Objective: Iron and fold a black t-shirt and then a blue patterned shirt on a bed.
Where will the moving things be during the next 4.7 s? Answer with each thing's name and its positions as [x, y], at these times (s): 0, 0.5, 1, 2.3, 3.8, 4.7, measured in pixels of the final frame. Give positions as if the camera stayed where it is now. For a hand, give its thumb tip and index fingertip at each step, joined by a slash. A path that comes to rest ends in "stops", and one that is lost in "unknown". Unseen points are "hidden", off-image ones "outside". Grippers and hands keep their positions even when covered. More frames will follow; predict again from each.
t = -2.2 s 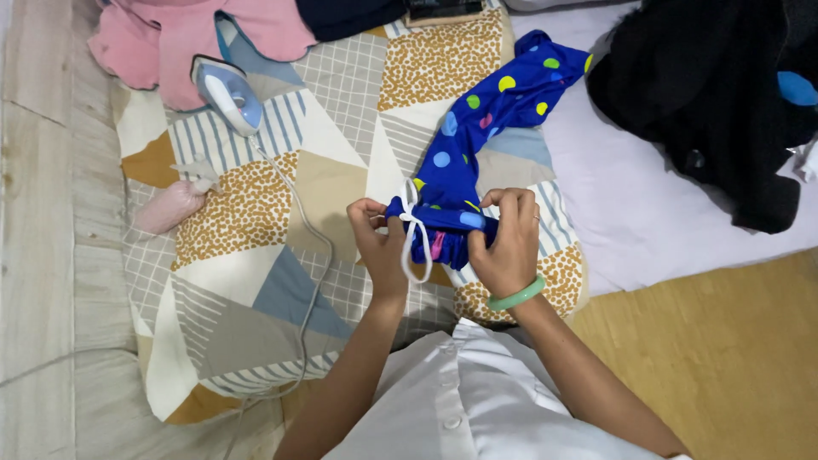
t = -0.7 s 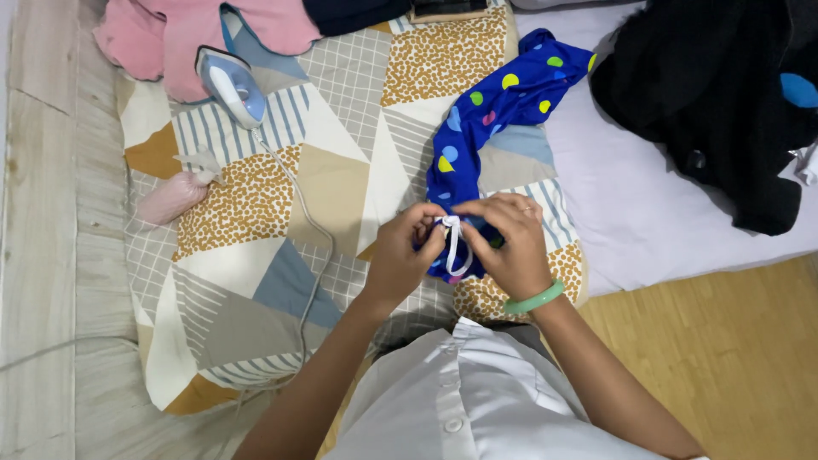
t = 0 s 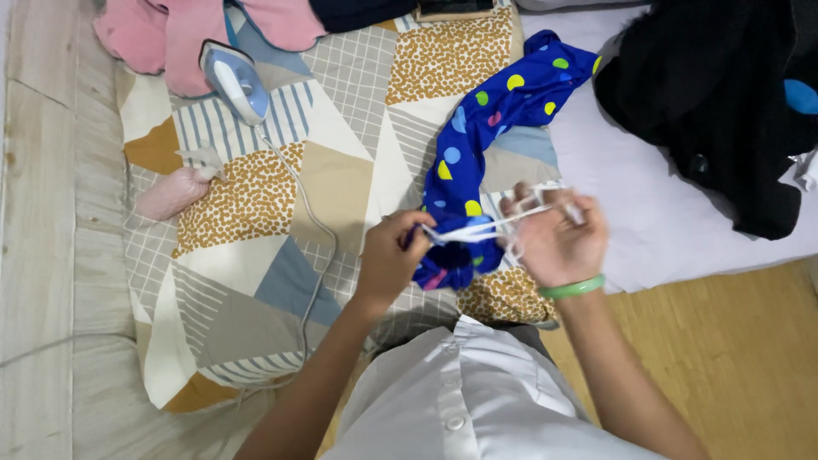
blue polka-dot garment: [464, 153] [467, 153] [462, 154] [525, 154] [425, 222] [510, 68]
left hand: [422, 233]/[428, 222] [440, 227]/[443, 217] [389, 236]/[377, 227] [452, 307]/[429, 281] [175, 303]/[193, 339] [198, 31]/[195, 27]
right hand: [567, 192]/[550, 207] [463, 239]/[479, 207] [504, 246]/[519, 184] [659, 191]/[654, 169] [520, 174]/[507, 151] [731, 45]/[759, 21]

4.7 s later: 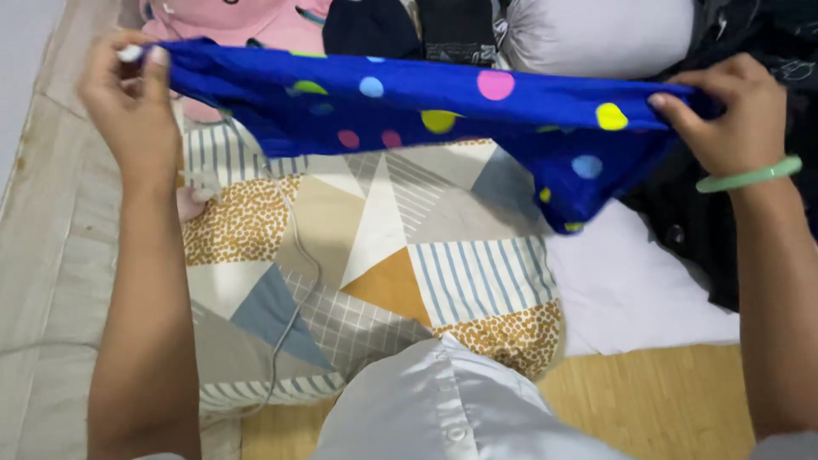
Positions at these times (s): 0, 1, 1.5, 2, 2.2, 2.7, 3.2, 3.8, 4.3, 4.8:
blue polka-dot garment: [441, 105] [449, 192] [489, 117] [485, 88] [487, 165] [457, 191] [475, 259] [459, 242] [469, 282] [450, 209]
left hand: [157, 45]/[153, 41] [442, 133]/[422, 85] [349, 36]/[331, 27] outside [354, 134]/[349, 93] [350, 91]/[352, 68] [383, 209]/[389, 209] [418, 173]/[427, 174] [445, 244]/[450, 242] unknown
right hand: [656, 105]/[681, 87] [462, 110]/[459, 123] outside [594, 18]/[603, 42] [558, 151]/[585, 170] [549, 89]/[531, 101] [495, 164]/[500, 167] [483, 137]/[478, 146] [514, 229]/[529, 228] unknown

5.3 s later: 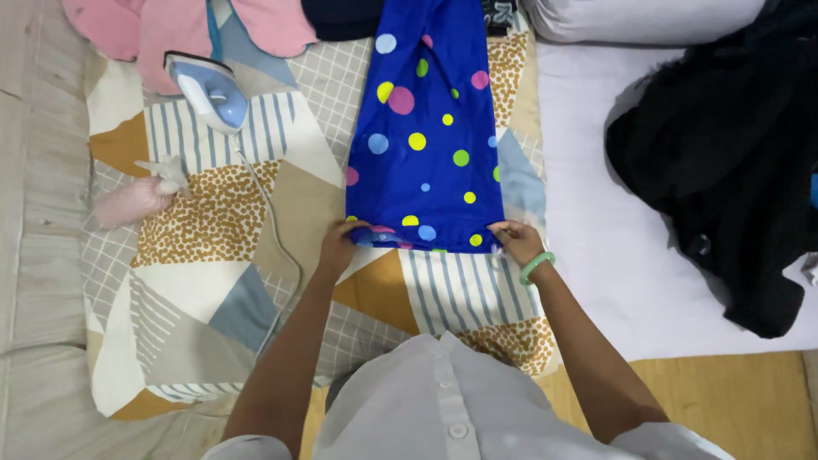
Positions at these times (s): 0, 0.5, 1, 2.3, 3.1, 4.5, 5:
blue polka-dot garment: [426, 128] [443, 172] [437, 163] [429, 118] [438, 140] [460, 136] [474, 142]
blue and white iron: [208, 92] [208, 92] [208, 92] [208, 92] [208, 92] [492, 207] [505, 211]
left hand: [348, 241]/[366, 225] [359, 308]/[376, 297] [382, 166]/[366, 158] [354, 67]/[353, 80] [376, 251]/[375, 243] [509, 214]/[504, 196] [526, 223]/[523, 203]
right hand: [496, 229]/[489, 227] [502, 305]/[506, 289] [497, 186]/[492, 176] [492, 85]/[492, 97] [497, 267]/[496, 262] [537, 282]/[547, 286] [542, 282]/[553, 287]

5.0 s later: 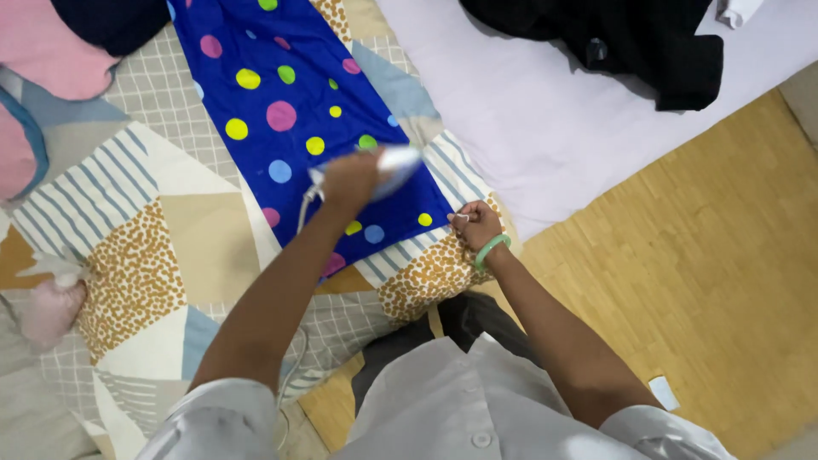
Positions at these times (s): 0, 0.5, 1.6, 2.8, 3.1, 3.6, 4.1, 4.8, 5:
blue polka-dot garment: [307, 125] [312, 145] [316, 161] [324, 162] [332, 163] [312, 138] [303, 123] [291, 107] [286, 104]
blue and white iron: [371, 174] [389, 225] [162, 291] [139, 280] stops
left hand: [392, 176]/[379, 159] [408, 221]/[394, 204] [186, 299]/[161, 309] [298, 265]/[302, 270] [307, 269]/[306, 274] [241, 156]/[252, 159] [205, 100]/[202, 102] [153, 45]/[153, 45] [148, 44]/[148, 44]
right hand: [448, 216]/[461, 215] [452, 214]/[465, 214] [446, 216]/[445, 220] [449, 223]/[452, 226] [462, 238]/[465, 238] [377, 106]/[378, 117] [356, 60]/[360, 74] [334, 22]/[335, 29] [334, 24]/[341, 35]

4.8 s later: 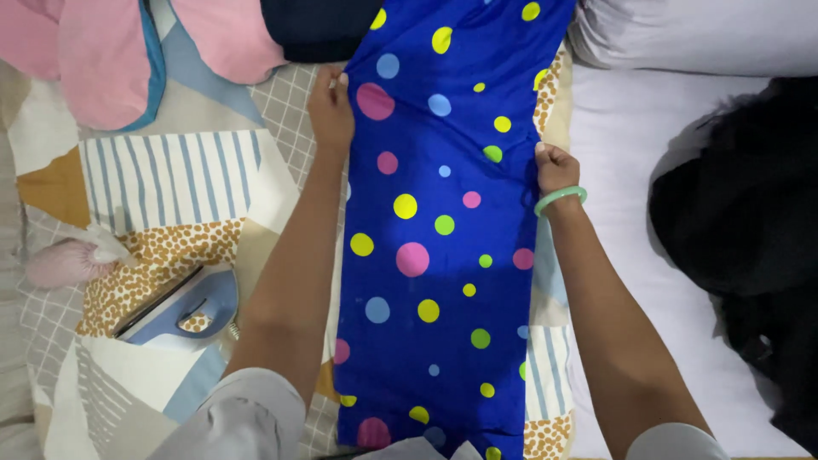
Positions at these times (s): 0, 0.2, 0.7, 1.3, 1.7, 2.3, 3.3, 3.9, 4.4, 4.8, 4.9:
blue polka-dot garment: [441, 211] [439, 208] [437, 203] [437, 194] [439, 216] [429, 231] [437, 255] [433, 295] [437, 302] stops
blue and white iron: [183, 310] [183, 310] [183, 310] [183, 310] [183, 310] [183, 310] [183, 310] [183, 310] [327, 348] [370, 303] [355, 259]
left hand: [345, 78]/[344, 76] [343, 81]/[342, 79] [363, 98]/[357, 101] [336, 107]/[340, 112] [347, 92]/[344, 96] [323, 205]/[333, 194] [351, 401]/[343, 379] [211, 345]/[157, 347] [322, 374]/[311, 340] [382, 317]/[383, 290] [376, 270]/[363, 247]
right hand: [536, 146]/[530, 150] [535, 148]/[531, 157] [524, 88]/[521, 89] [556, 29]/[554, 36] [540, 91]/[558, 85] [481, 243]/[490, 207] [512, 414]/[523, 407] outside [399, 453]/outside [407, 444]/outside [408, 451]/outside

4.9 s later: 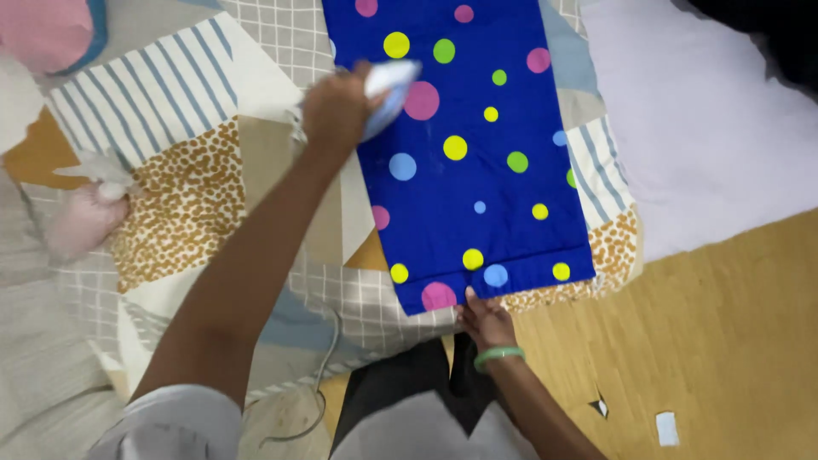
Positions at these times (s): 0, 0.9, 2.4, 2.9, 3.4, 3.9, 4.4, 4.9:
blue polka-dot garment: [463, 134] [463, 134] [463, 134] [463, 134] [463, 134] [459, 104] [457, 88] [443, 104]
blue and white iron: [368, 100] [368, 108] hidden [409, 205] [341, 32] [475, 149] [473, 110] [531, 166]
right hand: [471, 293]/[480, 307] [436, 194]/[435, 160] [410, 315]/[408, 282] [477, 271]/[494, 251] [508, 258]/[532, 242] [578, 259]/[578, 266] [584, 268]/[594, 255] [579, 272]/[600, 267]

